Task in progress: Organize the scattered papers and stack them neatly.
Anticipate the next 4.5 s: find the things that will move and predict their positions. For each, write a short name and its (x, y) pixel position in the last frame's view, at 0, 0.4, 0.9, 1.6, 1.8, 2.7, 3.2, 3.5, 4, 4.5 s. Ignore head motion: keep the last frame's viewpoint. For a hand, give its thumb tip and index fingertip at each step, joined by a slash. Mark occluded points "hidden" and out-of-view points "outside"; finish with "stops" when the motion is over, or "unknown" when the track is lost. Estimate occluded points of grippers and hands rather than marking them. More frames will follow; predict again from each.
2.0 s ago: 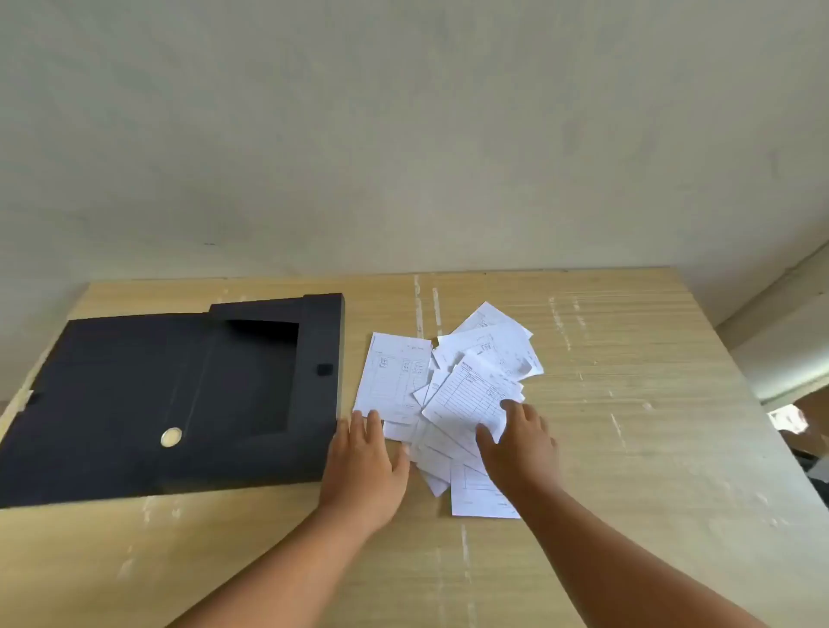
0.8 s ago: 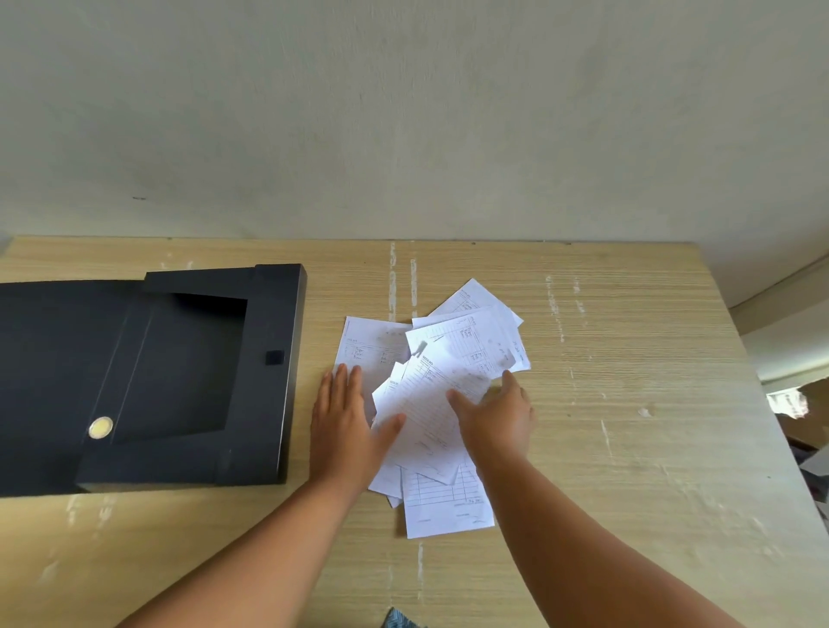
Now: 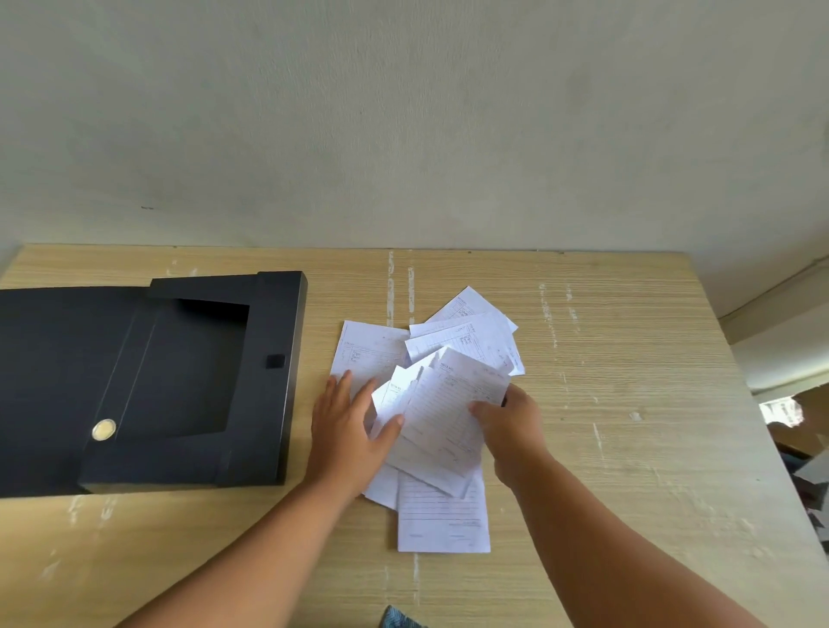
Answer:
bunch of white paper receipts: (434, 412) (452, 416) (439, 413) (431, 387) (439, 389) (440, 386) stops
left hand: (399, 417)/(378, 380) (425, 415)/(413, 402) (391, 419)/(396, 406) (394, 377)/(371, 355) (428, 380)/(406, 345) (440, 363)/(423, 349) (441, 363)/(425, 341) (440, 360)/(427, 336) (442, 358)/(433, 328) (447, 359)/(436, 327)
right hand: (478, 412)/(470, 395) (504, 414)/(499, 394) (465, 399)/(483, 393) (469, 381)/(464, 367) (485, 379)/(480, 365) (470, 355)/(491, 353) (476, 347)/(495, 338) (464, 344)/(478, 343) (478, 349)/(503, 337) (474, 342)/(509, 302)

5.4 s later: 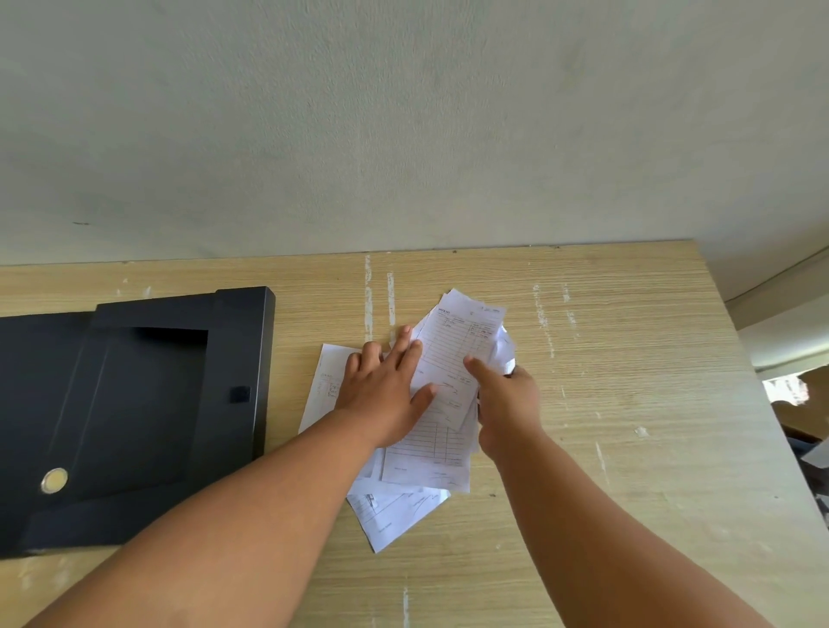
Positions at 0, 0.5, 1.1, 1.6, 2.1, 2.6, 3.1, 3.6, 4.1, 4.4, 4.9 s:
bunch of white paper receipts: (431, 407) (449, 398) (383, 447) (368, 459) (369, 458) (365, 464) (368, 462) (391, 440) (419, 359) (422, 381) (410, 341)
left hand: (436, 381)/(418, 336) (384, 390)/(370, 362) (334, 418)/(311, 407) (336, 442)/(338, 427) (337, 444)/(347, 455) (337, 456)/(346, 447) (340, 455)/(351, 451) (358, 439)/(362, 440) (381, 386)/(376, 371) (382, 396)/(380, 384) (359, 359)/(351, 356)
right hand: (467, 364)/(468, 362) (494, 365)/(493, 356) (407, 416)/(410, 407) (386, 425)/(408, 395) (366, 439)/(396, 418) (366, 439)/(389, 421) (376, 447)/(381, 440) (407, 448)/(396, 429) (435, 383)/(425, 381) (431, 400)/(421, 384) (413, 366)/(410, 350)

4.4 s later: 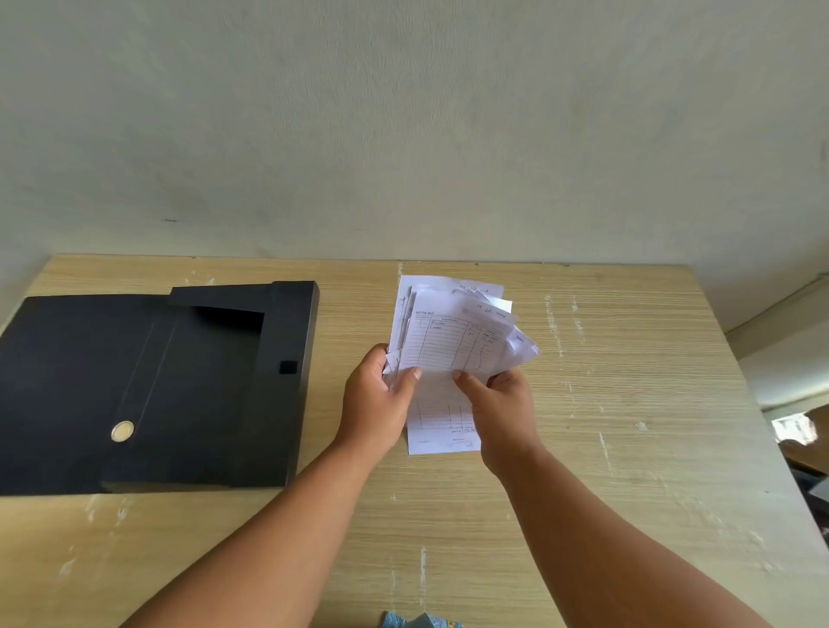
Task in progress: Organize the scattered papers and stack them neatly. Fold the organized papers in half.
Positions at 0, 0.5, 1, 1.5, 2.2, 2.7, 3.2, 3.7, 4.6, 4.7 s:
bunch of white paper receipts: (449, 356) (442, 318) (440, 348) (426, 328) (430, 389) (430, 389) (422, 382) (425, 388) (436, 390) (439, 389)
left hand: (415, 368)/(413, 357) (400, 331)/(393, 328) (401, 367)/(392, 352) (402, 338)/(389, 329) (407, 387)/(370, 320) (399, 377)/(380, 347) (384, 372)/(368, 350) (383, 380)/(381, 368) (386, 381)/(382, 362) (387, 380)/(383, 361)
right hand: (456, 374)/(448, 359) (444, 339)/(443, 325) (439, 369)/(437, 352) (440, 336)/(440, 325) (458, 369)/(445, 377) (444, 372)/(438, 362) (448, 376)/(443, 374) (448, 389)/(436, 376) (485, 400)/(489, 387) (495, 385)/(503, 377)

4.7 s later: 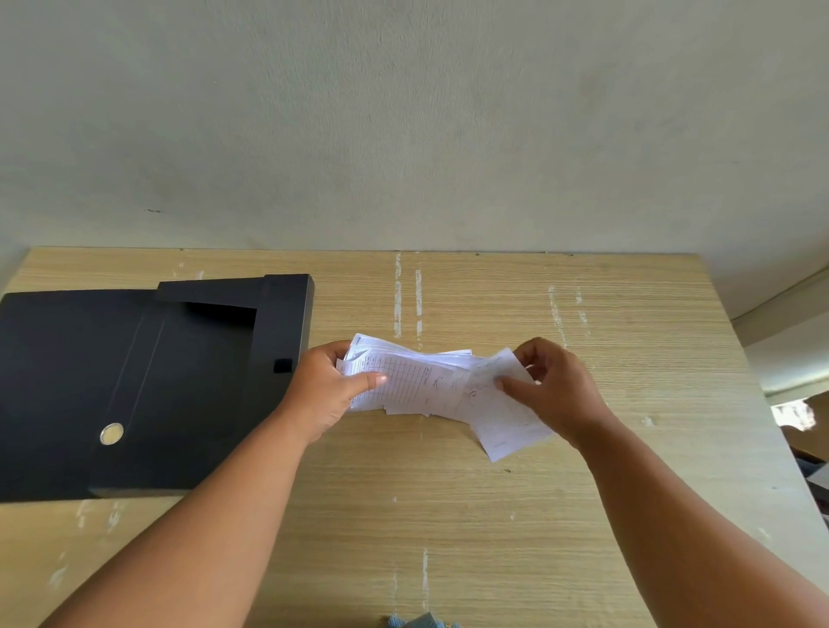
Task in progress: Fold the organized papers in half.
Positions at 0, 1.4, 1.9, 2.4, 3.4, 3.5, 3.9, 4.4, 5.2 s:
bunch of white paper receipts: (440, 388) (423, 367) (428, 371) (426, 366) (426, 371) (425, 370) (429, 367) (426, 375) (415, 335)
left hand: (386, 379)/(382, 360) (389, 372)/(386, 347) (400, 377)/(373, 345) (405, 367)/(369, 339) (375, 342)/(379, 344) (366, 344)/(383, 343) (358, 348)/(396, 337) (381, 366)/(386, 357) (397, 329)/(392, 317)
right hand: (498, 383)/(507, 375) (451, 379)/(482, 338) (450, 379)/(460, 363) (453, 366)/(463, 358) (476, 347)/(462, 361) (486, 345)/(458, 356) (498, 339)/(460, 348) (451, 359)/(465, 359) (443, 346)/(432, 334)

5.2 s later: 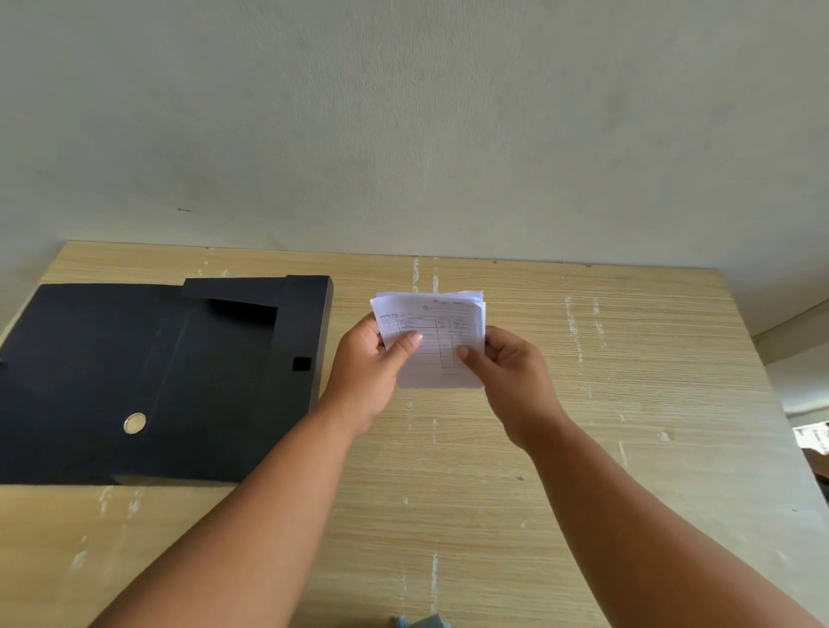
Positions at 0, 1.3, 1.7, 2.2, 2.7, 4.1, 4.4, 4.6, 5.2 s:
bunch of white paper receipts: (433, 339) (440, 355) (441, 362) (443, 362) (443, 361) (447, 366) (444, 376) (445, 375) (412, 387)
left hand: (416, 332)/(411, 320) (417, 354)/(408, 340) (423, 371)/(416, 334) (415, 321)/(416, 343) (418, 341)/(422, 339) (401, 350)/(401, 343) (400, 371)/(396, 360) (400, 374)/(400, 368) (365, 375)/(375, 347)
right hand: (461, 351)/(450, 338) (463, 365)/(461, 371) (462, 376)/(458, 353) (479, 332)/(469, 367) (461, 351)/(455, 351) (496, 357)/(496, 357) (481, 380)/(484, 373) (482, 379)/(487, 376) (473, 374)/(466, 366)

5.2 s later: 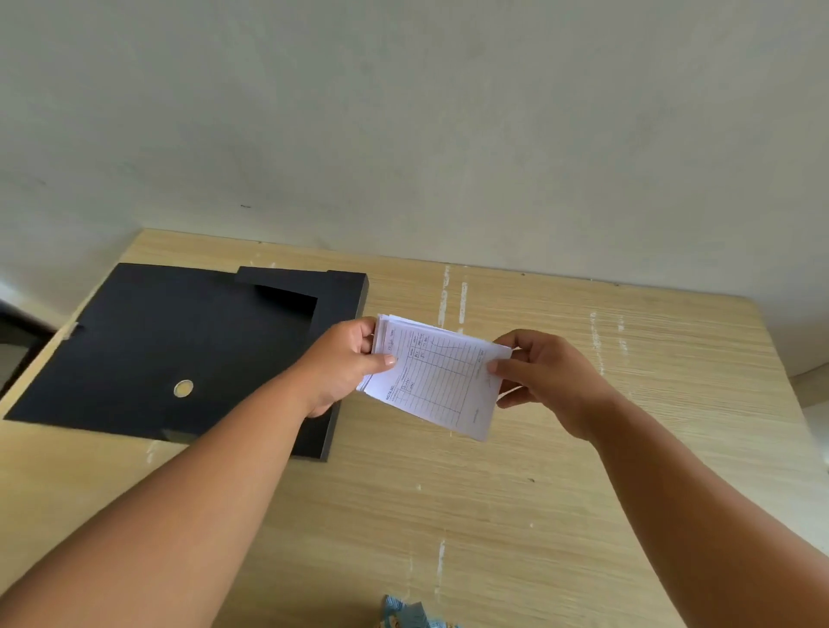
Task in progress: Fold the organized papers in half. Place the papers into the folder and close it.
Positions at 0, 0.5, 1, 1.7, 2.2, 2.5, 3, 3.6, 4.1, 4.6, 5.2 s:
bunch of white paper receipts: (434, 374) (304, 382) (258, 324) (279, 361) (288, 367) (284, 366) (278, 358) (278, 358) (278, 358) hidden hidden
black box folder: (207, 355) (207, 355) (207, 355) (207, 355) (207, 355) (207, 355) (207, 355) (207, 355) (181, 351) (208, 333) (290, 356)
left hand: (392, 360)/(403, 335) (271, 358)/(287, 347) (224, 327)/(239, 328) (252, 362)/(249, 344) (275, 367)/(275, 373) (272, 367)/(268, 377) (166, 373)/(173, 373) (75, 378)/(35, 365) outside/(41, 337) (88, 272)/(141, 303) (266, 362)/(263, 331)
right hand: (493, 367)/(487, 360) (355, 372)/(346, 374) (282, 354)/(281, 351) (326, 362)/(353, 364) (326, 363)/(357, 365) (326, 364)/(359, 364) (248, 369)/(266, 352) (90, 376)/(146, 352) (43, 325)/(130, 340) (60, 243)/(109, 264) (323, 371)/(352, 331)

